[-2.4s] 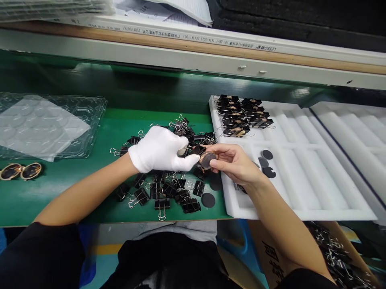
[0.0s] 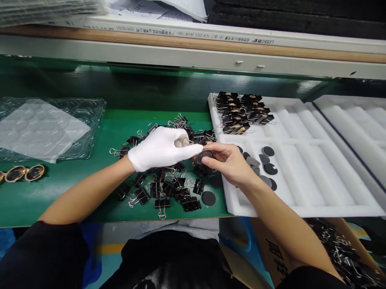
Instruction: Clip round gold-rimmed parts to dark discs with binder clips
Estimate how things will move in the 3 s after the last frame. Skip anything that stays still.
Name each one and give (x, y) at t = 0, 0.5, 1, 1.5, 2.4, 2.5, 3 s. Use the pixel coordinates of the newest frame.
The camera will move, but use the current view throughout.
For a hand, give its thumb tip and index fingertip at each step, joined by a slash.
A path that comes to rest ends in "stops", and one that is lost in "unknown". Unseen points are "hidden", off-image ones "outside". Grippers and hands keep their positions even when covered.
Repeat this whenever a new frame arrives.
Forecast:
round gold-rimmed part: (204, 156) (214, 146) (213, 149) (209, 147) (212, 148) (212, 148) (206, 149)
dark round disc: (205, 157) (215, 147) (213, 150) (209, 148) (212, 153) (212, 153) (206, 155)
black binder clip: hidden hidden hidden (221, 143) (224, 148) (224, 148) (216, 149)
black binder clip: (194, 145) (203, 143) (203, 148) (198, 146) (200, 147) (200, 147) (193, 151)
left hand: (199, 148)/(180, 153) (197, 145)/(182, 152) (198, 149)/(189, 152) (199, 140)/(199, 146) (208, 153)/(197, 154) (209, 156)/(200, 153) (208, 157)/(196, 160)
right hand: (200, 160)/(197, 155) (210, 146)/(208, 143) (206, 151)/(204, 148) (209, 157)/(227, 116) (219, 149)/(214, 139) (218, 151)/(215, 139) (215, 150)/(212, 143)

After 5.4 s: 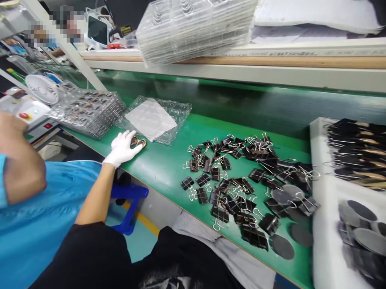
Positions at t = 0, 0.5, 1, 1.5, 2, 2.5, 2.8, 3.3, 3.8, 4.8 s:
round gold-rimmed part: (141, 144) (174, 155) (177, 152) (287, 165) (293, 159) (298, 162) (294, 163) (296, 171) (300, 172) (325, 173)
dark round disc: hidden hidden (323, 202) (312, 181) (314, 174) (311, 175) (312, 174) (305, 168) (301, 175) (326, 174)
left hand: (142, 145)/(134, 132) (173, 163)/(167, 146) (182, 160)/(178, 148) (289, 181)/(308, 163) (288, 163)/(298, 144) (289, 163)/(299, 144) (284, 154)/(283, 155) (297, 157)/(291, 169) (309, 174)/(314, 166) (265, 180)/(264, 176)

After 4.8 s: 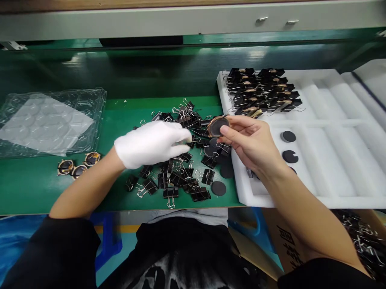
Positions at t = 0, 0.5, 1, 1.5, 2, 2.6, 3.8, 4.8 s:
round gold-rimmed part: (218, 127) (216, 130) (200, 156) hidden hidden (189, 120) (224, 116) (214, 137)
dark round disc: (219, 127) (217, 130) (201, 159) hidden hidden (190, 119) (227, 115) (214, 138)
black binder clip: hidden (182, 150) (199, 135) (192, 145) (184, 135) (171, 118) (225, 128) hidden
black binder clip: hidden hidden hidden hidden hidden hidden (187, 142) (197, 134)
left hand: (188, 150)/(189, 146) (174, 153)/(172, 153) (206, 141)/(196, 130) (207, 151)/(185, 139) (194, 129)/(177, 139) (161, 89)/(143, 119) (187, 136)/(170, 142) (192, 130)/(168, 140)
right hand: (218, 130)/(220, 121) (218, 132)/(220, 124) (201, 162)/(197, 155) (200, 159)/(194, 159) (194, 154)/(186, 154) (189, 121)/(194, 117) (226, 105)/(221, 110) (202, 142)/(204, 143)

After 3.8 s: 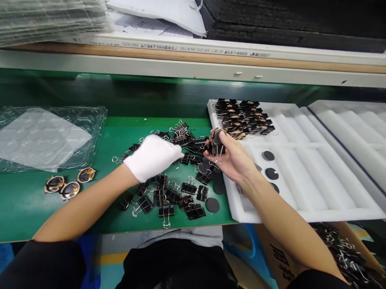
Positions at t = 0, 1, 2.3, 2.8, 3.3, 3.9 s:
round gold-rimmed part: (217, 139) (209, 156) (206, 154) (270, 145) (269, 127) (268, 133)
dark round disc: (219, 138) (209, 157) (206, 154) (270, 148) (268, 130) (267, 136)
black binder clip: (218, 149) hidden (219, 154) (285, 146) (278, 128) (277, 133)
black binder clip: (184, 159) (195, 154) (195, 152) (252, 146) (259, 131) (258, 135)
left hand: (184, 154)/(168, 159) (191, 150)/(169, 158) (197, 148)/(192, 153) (191, 171)/(194, 151) (182, 166)/(185, 153) (177, 164)/(183, 152)
right hand: (218, 131)/(214, 133) (199, 161)/(200, 161) (215, 166)/(213, 131) (268, 152)/(267, 144) (270, 135)/(268, 130) (280, 137)/(283, 127)

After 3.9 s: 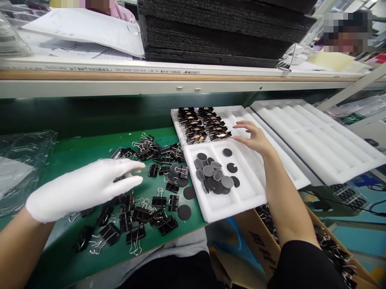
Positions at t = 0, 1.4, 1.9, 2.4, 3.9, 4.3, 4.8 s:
round gold-rimmed part: hidden (10, 234) (28, 228) (63, 192) (153, 182) (154, 191) (160, 161)
dark round disc: hidden hidden hidden hidden (155, 184) (157, 192) (161, 162)
black binder clip: hidden hidden hidden hidden (142, 168) (150, 177) (146, 165)
left hand: (136, 183)/(145, 169) outside (45, 225)/(27, 216) (78, 196)/(56, 177) (139, 163)/(136, 171) (150, 187)/(124, 189) (138, 173)/(114, 185)

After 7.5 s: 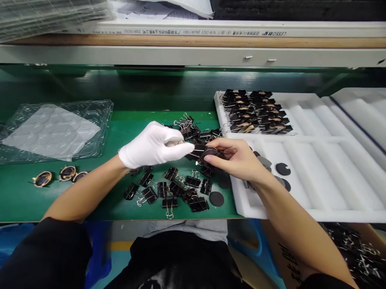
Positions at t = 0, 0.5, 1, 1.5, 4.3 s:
round gold-rimmed part: (209, 153) (209, 149) (204, 146) (209, 149) hidden
dark round disc: (209, 155) (209, 151) (204, 148) (209, 150) hidden
left hand: (189, 145)/(165, 152) (195, 142)/(188, 152) (193, 139)/(196, 144) (199, 142)/(197, 151) (89, 185)/(81, 176)
right hand: (202, 157)/(204, 155) (205, 153)/(203, 150) (226, 142)/(210, 143) (229, 132)/(235, 156) unknown

